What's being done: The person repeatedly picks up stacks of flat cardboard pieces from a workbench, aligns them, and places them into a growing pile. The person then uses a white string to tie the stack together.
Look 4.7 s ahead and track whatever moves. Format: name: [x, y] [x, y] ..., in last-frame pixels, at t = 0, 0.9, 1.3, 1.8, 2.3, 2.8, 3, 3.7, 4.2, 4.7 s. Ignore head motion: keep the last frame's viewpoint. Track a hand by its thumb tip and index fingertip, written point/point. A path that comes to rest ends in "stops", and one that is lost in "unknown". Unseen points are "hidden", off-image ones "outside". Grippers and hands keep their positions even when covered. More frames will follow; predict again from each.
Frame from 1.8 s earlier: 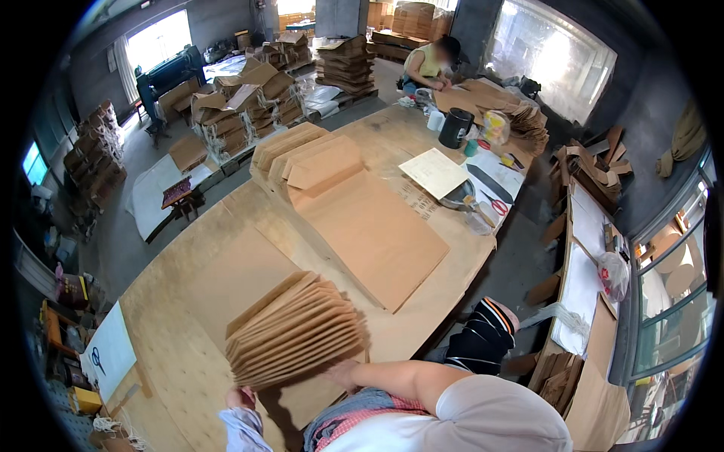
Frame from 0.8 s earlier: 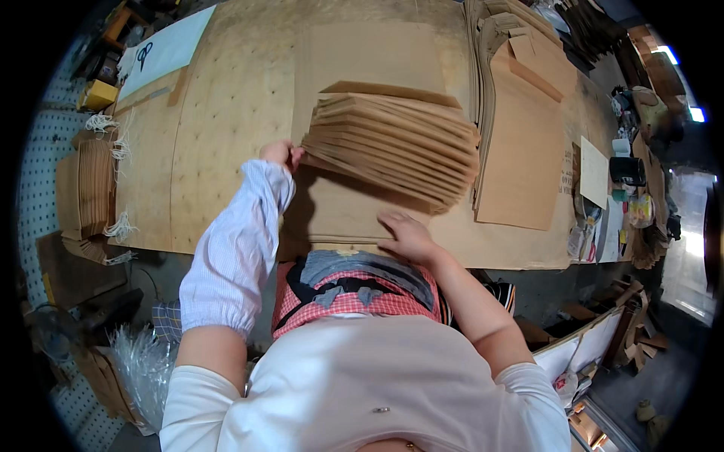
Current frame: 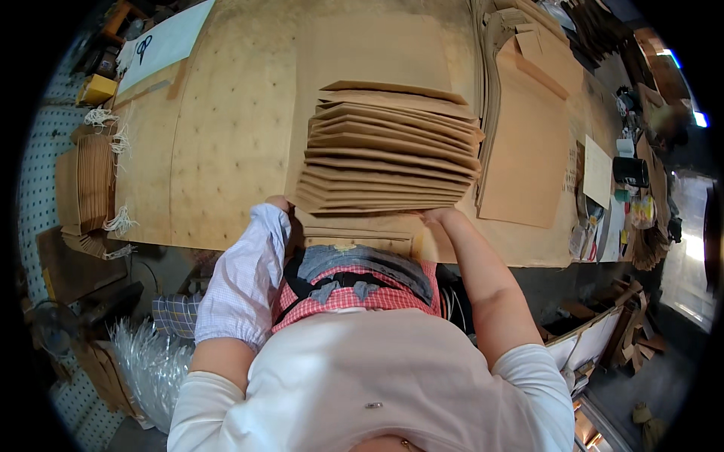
left hand: [293, 196]/[294, 201] [283, 191]/[284, 199] [285, 189]/[289, 194] [274, 160]/[278, 165] [286, 194]/[292, 197] [273, 165]/[276, 173] [295, 201]/[294, 205] [294, 140]/[303, 142] [284, 195]/[286, 195] [289, 154]/[299, 156]
right hand: [406, 202]/[410, 192] [397, 208]/[398, 202] [425, 234]/[428, 228] [396, 212]/[395, 206] [425, 247]/[428, 245] [396, 217]/[393, 204] [397, 208]/[397, 200] [400, 255]/[398, 242] [396, 202]/[393, 184] [404, 251]/[401, 235]

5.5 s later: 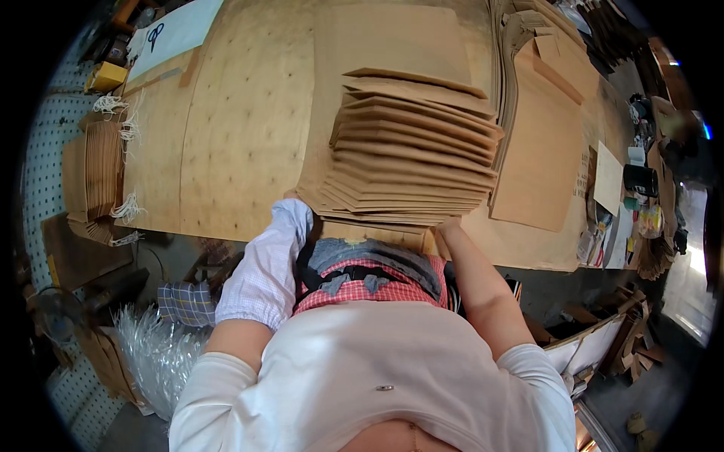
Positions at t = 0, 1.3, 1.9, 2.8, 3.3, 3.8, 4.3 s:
stack of brown paper bags: [405, 130] [403, 130] [398, 129] [396, 132] [397, 124] [391, 115] [380, 125]
left hand: [310, 192]/[312, 193] [296, 196]/[301, 198] [289, 197]/[293, 195] [287, 198]/[289, 194] [309, 165]/[325, 169] [344, 146]/[337, 133] [343, 228]/[345, 209]
right hand: [428, 192]/[431, 182] [441, 215]/[436, 216] [436, 218]/[433, 216] [459, 214]/[453, 211] [471, 190]/[454, 185] [418, 162]/[416, 141] [383, 205]/[376, 187]

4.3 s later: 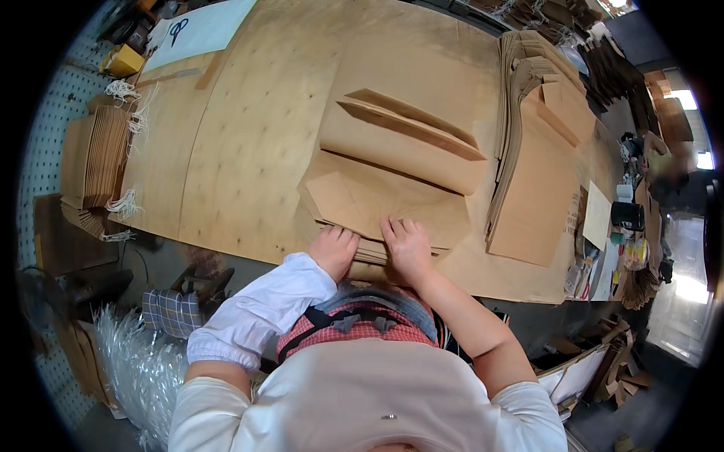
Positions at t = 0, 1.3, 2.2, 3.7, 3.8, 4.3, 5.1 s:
stack of brown paper bags: [396, 160] [399, 148] [398, 154] [389, 140] [387, 141] [375, 167] [421, 199]
left hand: [350, 258]/[354, 239] [380, 266]/[401, 232] [377, 215]/[382, 191] [314, 201]/[303, 181] [314, 193]/[304, 180] [297, 212]/[291, 201] [398, 233]/[389, 231]
right hand: [392, 239]/[387, 221] [407, 243]/[404, 227] [396, 244]/[396, 226] [420, 225]/[446, 212] [424, 220]/[446, 215] [406, 235]/[421, 229] [487, 232]/[500, 210]

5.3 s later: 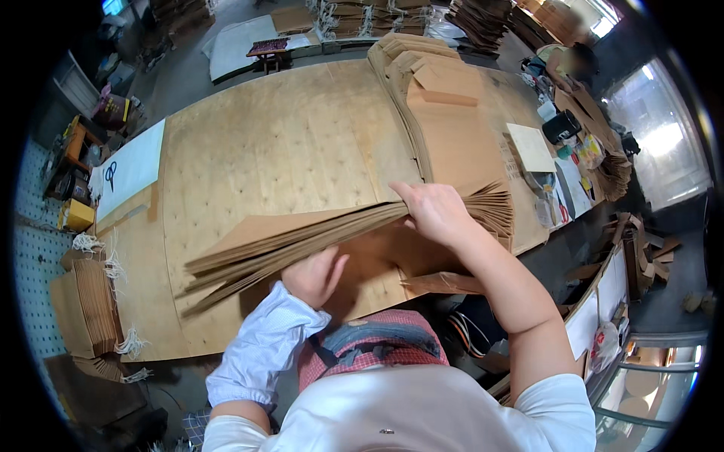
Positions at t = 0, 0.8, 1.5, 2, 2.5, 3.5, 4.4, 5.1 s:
stack of brown paper bags: [356, 243] [347, 248] [372, 241] [402, 241] [412, 288] [475, 155] [454, 163] [449, 196]
left hand: [340, 259]/[337, 235] [261, 244]/[249, 233] [386, 236]/[386, 208] [402, 231]/[395, 216] [405, 317]/[438, 288] [444, 152]/[425, 128] [415, 149]/[400, 138] [416, 181]/[410, 183]
right hand: [410, 220]/[402, 187] [421, 239]/[424, 220] [420, 220]/[421, 220] [415, 321]/[411, 315] [412, 313]/[406, 311] [528, 135]/[526, 131] [493, 132]/[484, 129] [493, 150]/[488, 146]

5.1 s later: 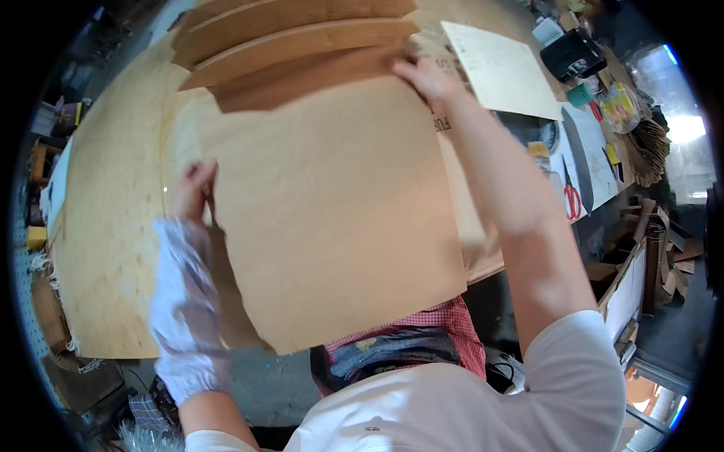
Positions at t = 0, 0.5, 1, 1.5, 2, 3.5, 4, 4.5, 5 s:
stack of brown paper bags: [328, 164] [320, 166] [328, 177] [339, 183] [352, 159] stops
bundle of white strings: [522, 388] [522, 388] [522, 388] [522, 388] [522, 388] [504, 375] [575, 376] [630, 379] [495, 350]
left hand: [215, 157]/[213, 162] [239, 261]/[236, 248] [250, 263]/[236, 257] [326, 321]/[318, 280] [335, 325]/[338, 319] [374, 287]/[378, 280] [370, 294]/[371, 285] [520, 380]/[553, 287] outside/[355, 420]
right hand: [401, 66]/[399, 62] [416, 212]/[435, 183] [435, 206]/[447, 179] [438, 279]/[433, 246] [447, 325]/[447, 319] [528, 393]/[526, 393] [592, 392]/[598, 387] [642, 418]/[657, 407] [588, 362]/[601, 338]

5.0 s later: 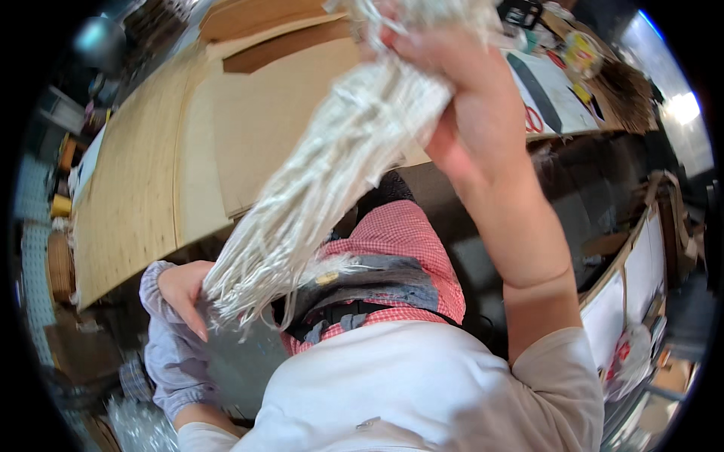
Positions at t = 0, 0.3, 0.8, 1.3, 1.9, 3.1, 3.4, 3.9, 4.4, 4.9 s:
bundle of white strings: [356, 141] [371, 192] [358, 104] [341, 174] [366, 229] [359, 242] stops
wooden-handled glue brush: [474, 78] [474, 78] [474, 78] [474, 78] [474, 78] [480, 42] [470, 24] [307, 176] [295, 177] [396, 134]
left hand: [209, 338]/[250, 299] [277, 304]/[312, 270] [304, 278]/[359, 251] [191, 278]/[207, 250] [285, 263]/[285, 248] [299, 260]/[297, 257] [290, 267]/[290, 267] [256, 247]/[253, 245] [266, 236]/[263, 236] [259, 237]/[256, 239]
right hand: [412, 37]/[400, 8] [399, 136]/[395, 108] [387, 5]/outside [430, 114]/[418, 83] [462, 204]/[458, 202] [469, 28]/[481, 42] [457, 9]/[473, 18] [285, 177]/[275, 164] [278, 178]/[275, 170] [381, 122]/[397, 125]

